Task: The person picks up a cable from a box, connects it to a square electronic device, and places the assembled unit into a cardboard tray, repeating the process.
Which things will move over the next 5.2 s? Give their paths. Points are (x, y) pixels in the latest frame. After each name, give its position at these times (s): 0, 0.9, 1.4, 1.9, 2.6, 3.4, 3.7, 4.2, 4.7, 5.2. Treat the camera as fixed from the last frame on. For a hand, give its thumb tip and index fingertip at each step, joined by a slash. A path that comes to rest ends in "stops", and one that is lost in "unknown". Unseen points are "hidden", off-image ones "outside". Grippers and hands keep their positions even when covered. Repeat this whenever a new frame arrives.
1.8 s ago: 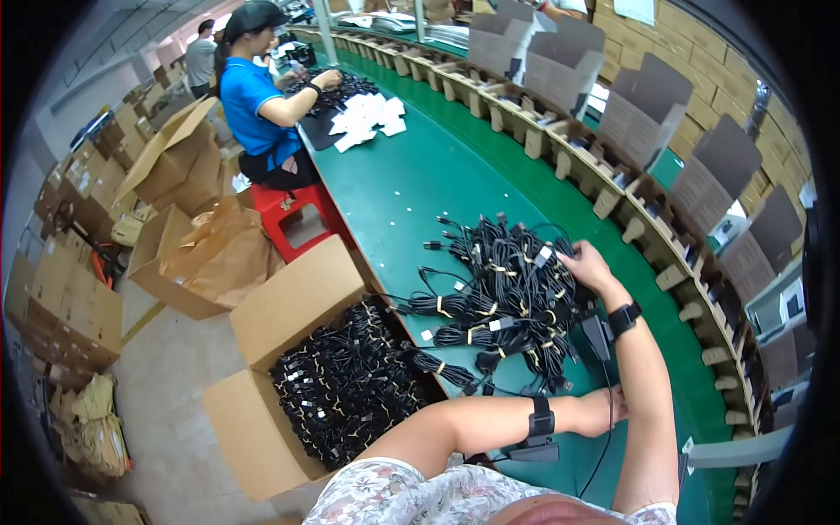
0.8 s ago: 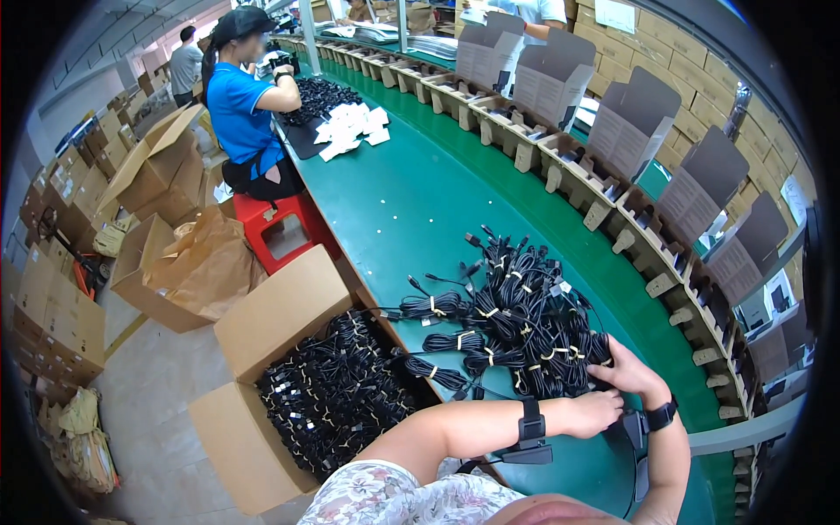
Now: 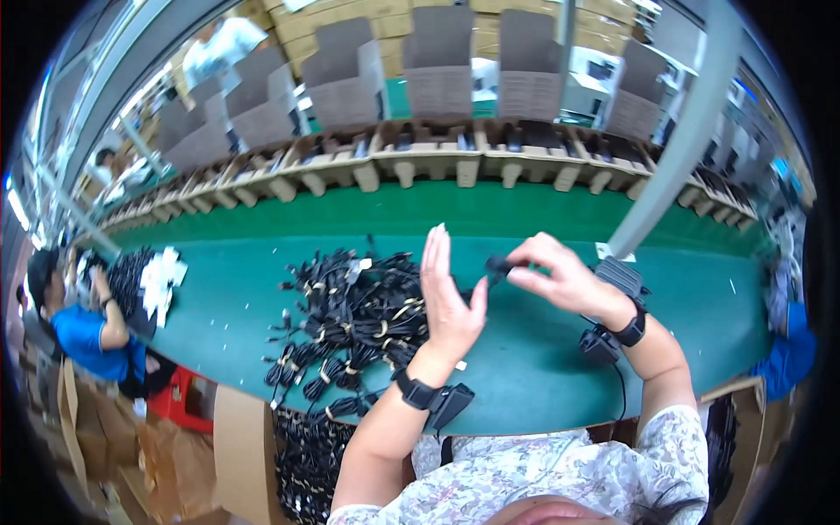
coiled black USB cable: (500, 266) (502, 253) (514, 124) (512, 128) (508, 132) hidden hidden hidden hidden hidden
flat black square device: (617, 282) (617, 282) (617, 282) (617, 282) (617, 282) (617, 282) (571, 289) (493, 238) (484, 125) (480, 136)
left hand: (478, 276)/(463, 243) (475, 280)/(481, 279) (490, 299)/(489, 287) (486, 303)/(485, 290) (485, 304)/(484, 291) (488, 305)/(491, 296) (487, 307)/(488, 296) (499, 309)/(497, 289) (498, 310)/(487, 281) (508, 308)/(491, 279)
right hand: (518, 268)/(511, 250) (513, 259)/(500, 237) (517, 115)/(518, 116) (493, 122)/(494, 120) (505, 136)/(503, 129) (570, 242)/(573, 224) (585, 323)/(595, 291) (524, 265)/(518, 244) (495, 96)/(493, 91) (493, 124)/(491, 114)

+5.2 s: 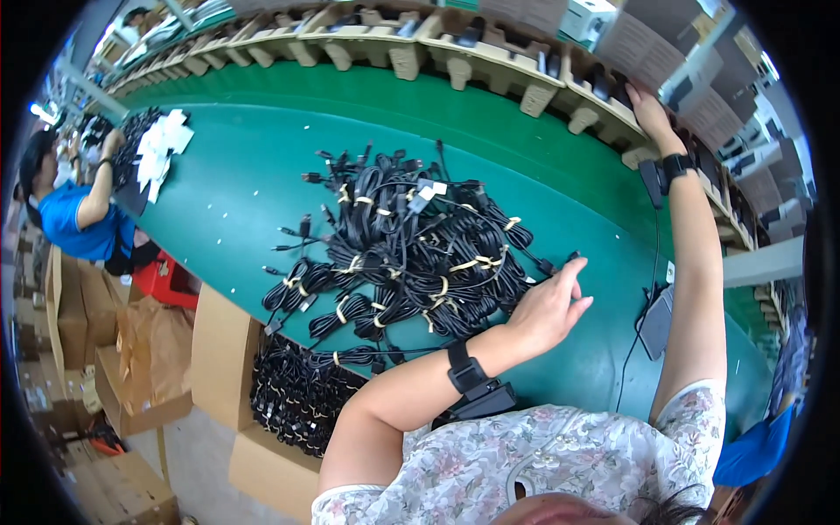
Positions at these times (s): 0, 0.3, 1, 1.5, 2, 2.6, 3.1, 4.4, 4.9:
coiled black USB cable: hidden hidden (486, 239) (603, 278) (649, 306) (595, 310) (603, 295) hidden hidden
left hand: (585, 303)/(580, 263) (583, 300)/(581, 266) (594, 311)/(595, 286) (615, 317)/(612, 307) (605, 292)/(607, 268) (605, 285)/(602, 306) (593, 290)/(586, 293) (618, 262)/(603, 249) (616, 268)/(602, 255)
right hand: (626, 84)/(625, 72) (508, 121)/(490, 101) (492, 245)/(487, 229) (616, 275)/(608, 257) (650, 301)/(648, 279) (592, 317)/(585, 281) (604, 304)/(603, 288) unknown

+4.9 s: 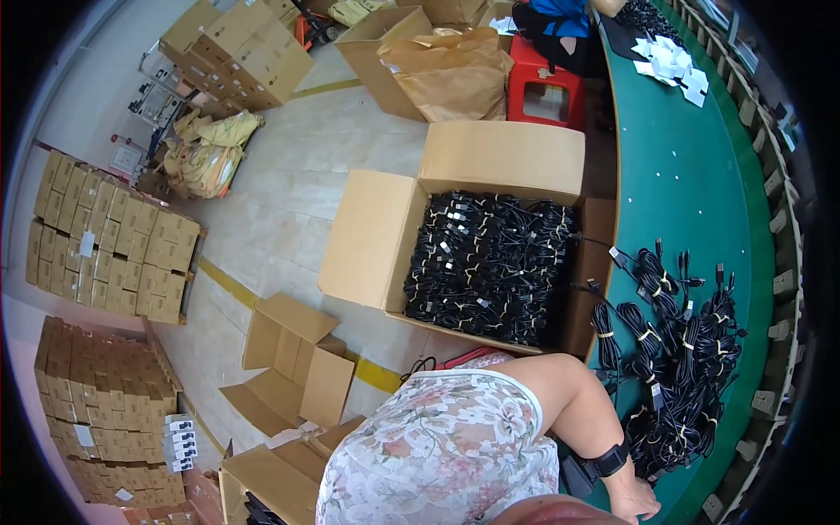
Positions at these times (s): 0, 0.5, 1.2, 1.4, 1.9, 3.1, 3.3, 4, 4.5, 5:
flat black square device: hidden hidden outside outside outside (681, 509) hidden hidden hidden hidden
left hand: outside/(640, 521) outside/(639, 514) (624, 522)/(637, 512) (624, 521)/(638, 510) (618, 519)/(631, 510) (642, 512)/(623, 517) (638, 514)/(624, 517) (634, 511)/(627, 512) (642, 501)/(633, 501) (640, 495)/(633, 493)

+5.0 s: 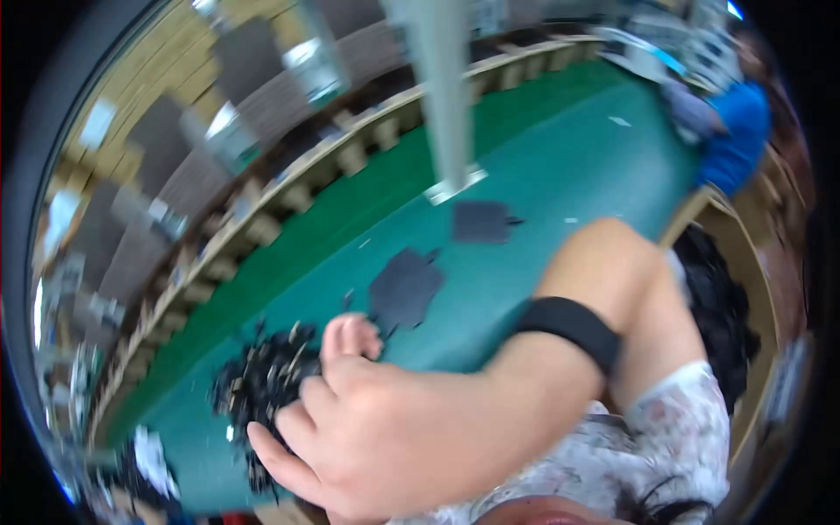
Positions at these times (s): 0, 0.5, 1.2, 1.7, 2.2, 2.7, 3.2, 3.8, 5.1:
coiled black USB cable: hidden hidden hidden (271, 319) (251, 297) (285, 335) (344, 371) (301, 118) hidden
left hand: (347, 322)/(357, 321) (380, 311)/(390, 308) (418, 323)/(416, 315) (441, 323)/(430, 305) (365, 311)/(381, 287) (363, 314)/(353, 294) (376, 316)/(399, 329) (372, 313)/(382, 302) (379, 318)/(382, 307)
right hand: (323, 471)/(270, 456) outside (280, 369)/(262, 354) (307, 307)/(313, 299) (299, 256)/(303, 263) (343, 306)/(343, 298) (392, 347)/(340, 334) (302, 100)/(316, 95) (325, 111)/(329, 106)

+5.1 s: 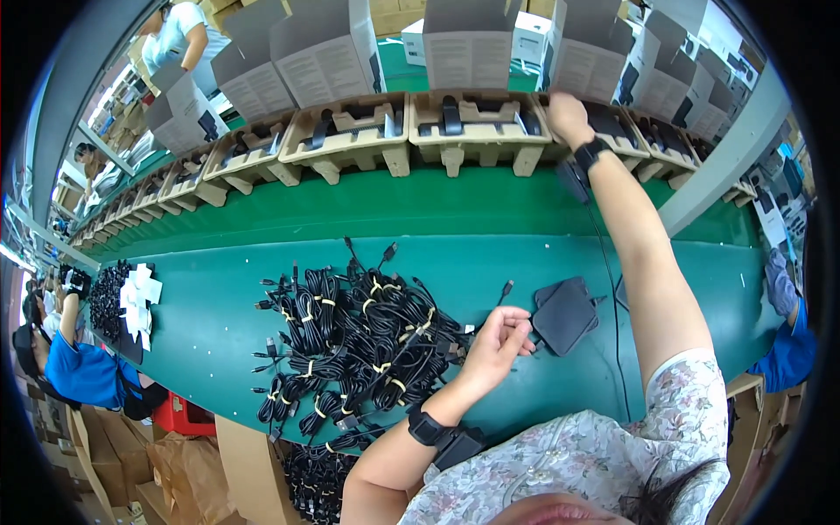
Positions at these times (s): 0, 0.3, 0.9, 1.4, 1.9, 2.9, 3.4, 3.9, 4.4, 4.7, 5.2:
coiled black USB cable: hidden (558, 123) (572, 135) (572, 135) hidden hidden hidden hidden hidden hidden hidden
coiled black USB cable: hidden hidden hidden hidden hidden (366, 336) (526, 283) (527, 348) (514, 296) (514, 109) hidden
flat black square device: (566, 318) (566, 318) (557, 329) (523, 249) (521, 103) (583, 140) stops
left hand: (525, 325)/(526, 314) (521, 318)/(521, 309) (529, 328)/(523, 311) (516, 311)/(510, 293) (518, 322)/(507, 298) (535, 320)/(528, 306) (517, 313)/(509, 288) (512, 306)/(530, 308) (491, 291)/(496, 287) (501, 298)/(501, 286) (512, 295)/(505, 284)
right hand: (548, 100)/(550, 97) (548, 151)/(555, 140) (564, 343)/(553, 303) (543, 208)/(541, 209) (532, 76)/(527, 73) (424, 301)/(392, 312) (516, 265)/(516, 241) (515, 323)/(511, 283) (523, 272)/(511, 245) (516, 112)/(520, 101) (496, 101)/(500, 105)

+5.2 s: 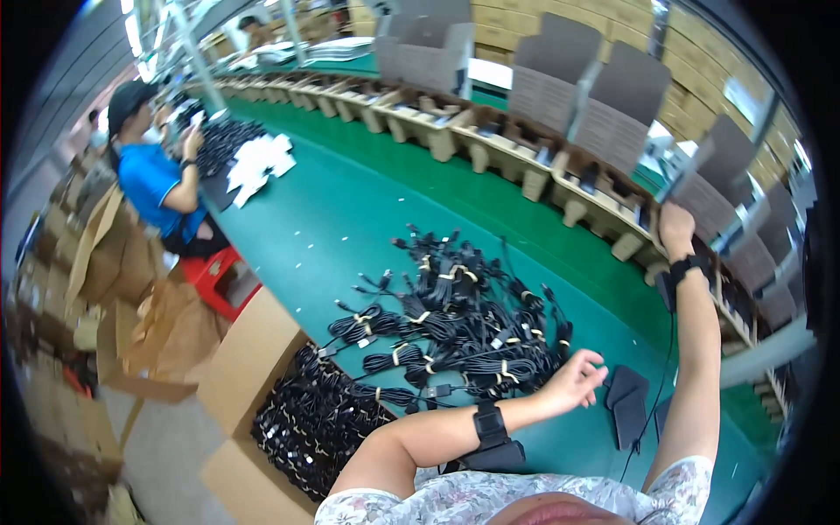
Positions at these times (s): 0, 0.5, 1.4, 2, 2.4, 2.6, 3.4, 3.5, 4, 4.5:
coiled black USB cable: hidden hidden hidden hidden hidden hidden (525, 303) (525, 303) (529, 298) (603, 277)
flat black square device: (630, 416) (630, 416) (630, 416) (628, 410) (625, 380) (631, 360) (665, 205) (658, 209) (660, 226) (660, 226)
left hand: (603, 371)/(600, 360) (611, 367)/(605, 358) (604, 374)/(603, 363) (602, 374)/(601, 361) (606, 390)/(607, 378) (613, 373)/(617, 376) (602, 375)/(604, 381) (603, 376)/(605, 381) (604, 400)/(601, 399) (614, 391)/(613, 391)
right hand: (667, 211)/(668, 216) (666, 221)/(669, 225) (676, 274)/(682, 252) (625, 397)/(640, 371) (643, 356)/(637, 353) (659, 342)/(642, 332) (673, 197)/(679, 206) (666, 203)/(677, 210) (525, 282)/(542, 290) (622, 297)/(614, 273)

